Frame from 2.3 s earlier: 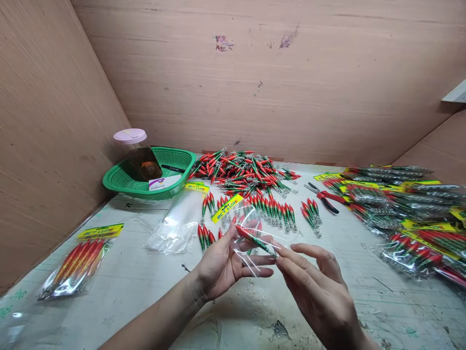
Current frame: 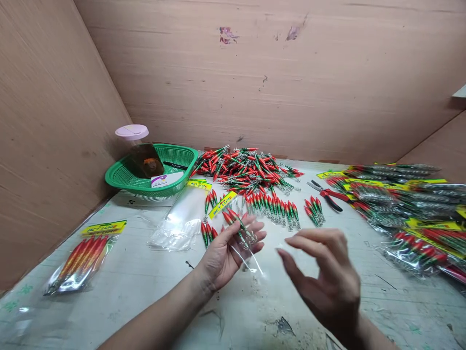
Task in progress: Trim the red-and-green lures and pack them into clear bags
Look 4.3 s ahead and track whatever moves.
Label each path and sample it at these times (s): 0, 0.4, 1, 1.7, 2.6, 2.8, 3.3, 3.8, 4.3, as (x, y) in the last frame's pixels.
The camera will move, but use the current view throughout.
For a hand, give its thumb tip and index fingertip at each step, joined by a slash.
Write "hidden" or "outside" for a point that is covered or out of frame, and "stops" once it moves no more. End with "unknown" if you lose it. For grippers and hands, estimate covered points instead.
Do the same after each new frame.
clear lure bag with yellow header: (237, 234) (229, 226) (238, 232) (238, 232) (225, 223) (231, 226) (237, 228) (216, 216) (216, 215)
red-and-green lure: (233, 227) (223, 219) (233, 228) (233, 228) (219, 221) (223, 224) (229, 231) (207, 216) (207, 217)
red-and-green lure: (240, 224) (228, 217) (239, 225) (238, 225) (224, 217) (228, 221) (234, 228) (212, 213) (212, 214)
red-and-green lure: hidden hidden (265, 254) (242, 221) (228, 214) (233, 218) (239, 225) (216, 209) (216, 210)
red-and-green lure: hidden hidden hidden hidden (282, 263) (259, 241) (249, 225) (220, 205) (220, 205)
left hand: (240, 222)/(253, 218) (229, 214)/(239, 208) (242, 221)/(251, 216) (238, 219)/(248, 215) (230, 213)/(236, 208) (236, 218)/(243, 213) (244, 225)/(255, 221) (217, 205)/(225, 198) (218, 205)/(226, 199)
right hand: (287, 246)/(287, 242) (247, 267)/(243, 267) (287, 287)/(276, 281) (283, 240)/(280, 237) (315, 304)/(312, 294) (275, 268)/(264, 265) (270, 248)/(263, 250) (258, 243)/(255, 240) (247, 255)/(241, 250)

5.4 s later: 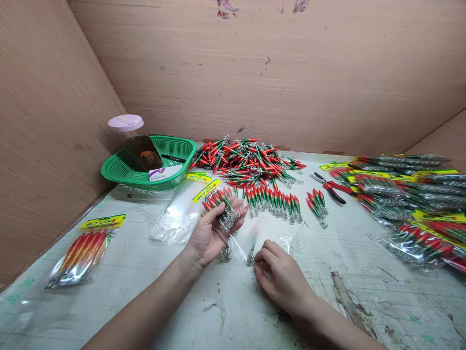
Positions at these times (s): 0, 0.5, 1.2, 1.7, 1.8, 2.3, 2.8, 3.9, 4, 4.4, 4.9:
clear lure bag with yellow header: (222, 214) (222, 214) (223, 214) (223, 212) (228, 214) (211, 206) (216, 209) (230, 218) (230, 220) (240, 224) (245, 228)
red-and-green lure: (213, 215) (213, 215) (214, 216) (213, 214) (219, 216) hidden hidden (223, 221) (224, 222) (231, 229) (235, 235)
red-and-green lure: (218, 212) (219, 212) (219, 213) (219, 211) (224, 213) hidden hidden (229, 218) (229, 219) (237, 226) (242, 233)
red-and-green lure: (223, 208) (224, 208) (224, 209) (223, 207) (229, 210) hidden hidden (234, 215) (234, 216) (243, 223) (248, 231)
red-and-green lure: (228, 203) (229, 204) (229, 205) (228, 203) (234, 206) hidden hidden (239, 211) (239, 213) (249, 220) (255, 229)
red-and-green lure: hidden hidden hidden hidden hidden hidden (239, 214) (278, 241) (285, 240) (274, 256) (265, 232)
left hand: (226, 205)/(232, 196) (226, 206)/(234, 198) (226, 207)/(234, 200) (225, 206)/(234, 197) (231, 210)/(241, 203) (212, 199)/(216, 185) (217, 201)/(224, 191) (238, 214)/(245, 208) (240, 215)/(246, 209) (248, 222)/(255, 220) (254, 229)/(263, 226)
right hand: (262, 264)/(258, 268) (258, 263)/(257, 267) (261, 261)/(258, 270) (246, 242)/(245, 248) (257, 244)/(258, 252) (248, 236)/(242, 233) (243, 234)/(241, 230) (286, 264)/(277, 263) (299, 265)/(289, 261) (290, 296)/(276, 291) (288, 259)/(281, 261)

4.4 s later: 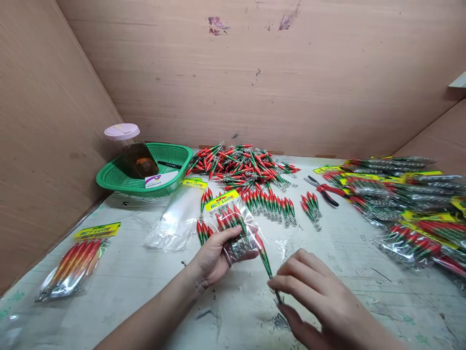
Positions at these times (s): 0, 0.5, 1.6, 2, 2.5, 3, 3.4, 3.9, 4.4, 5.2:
clear lure bag with yellow header: (234, 229) (239, 233) (277, 269) (279, 269) (289, 272) (287, 272) (287, 272) (289, 272) (287, 273) (308, 283)
red-and-green lure: (225, 234) (229, 240) (271, 268) (270, 267) (278, 268) (275, 270) (275, 270) (277, 271) (275, 269) (293, 277)
red-and-green lure: (231, 231) (236, 238) (277, 268) (276, 268) (284, 269) (281, 270) (281, 270) (283, 272) (281, 270) (299, 279)
red-and-green lure: (237, 228) (242, 236) (282, 267) (281, 267) (289, 268) (287, 271) (287, 271) (288, 273) (287, 271) (307, 281)
red-and-green lure: (242, 225) (248, 233) (288, 268) (287, 268) (296, 269) (293, 272) (293, 272) (295, 273) (293, 272) (315, 283)
red-and-green lure: (266, 261) (257, 236) (293, 268) (293, 267) (302, 270) (300, 273) (300, 273) (301, 275) (299, 272) (322, 284)
red-and-green lure: hidden hidden (246, 238) (246, 238) (246, 238) (246, 238) (246, 238) (246, 238) (246, 238) (249, 227)
left hand: (242, 227)/(249, 224) (248, 233)/(256, 230) (296, 325)/(283, 276) (292, 320)/(262, 265) (300, 328)/(275, 265) (261, 293)/(262, 264) (276, 318)/(289, 333) (271, 298)/(274, 311) (264, 284)/(269, 296) (250, 228)/(246, 226)
right hand: (282, 300)/(267, 295) (279, 263)/(273, 265) (280, 335)/(287, 341) (389, 315)/(388, 326) (312, 341)/outside (391, 312)/(376, 286) (335, 349)/(312, 341) (315, 311)/(314, 323) (302, 287)/(311, 310) (338, 300)/(327, 313)

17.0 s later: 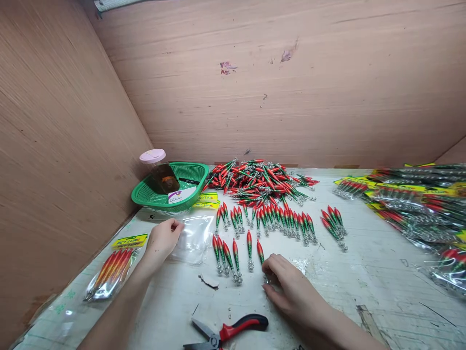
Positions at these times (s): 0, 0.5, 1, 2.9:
red-and-green lure: (261, 258) (264, 260) hidden (235, 224)
red-and-green lure: (250, 248) (250, 248) (250, 248) (295, 271)
clear lure bag with yellow header: (194, 231) (199, 230) (248, 221) (235, 226)
left hand: (185, 225)/(181, 228) (193, 227)/(193, 218) (248, 226)/(243, 218) (237, 217)/(247, 213)

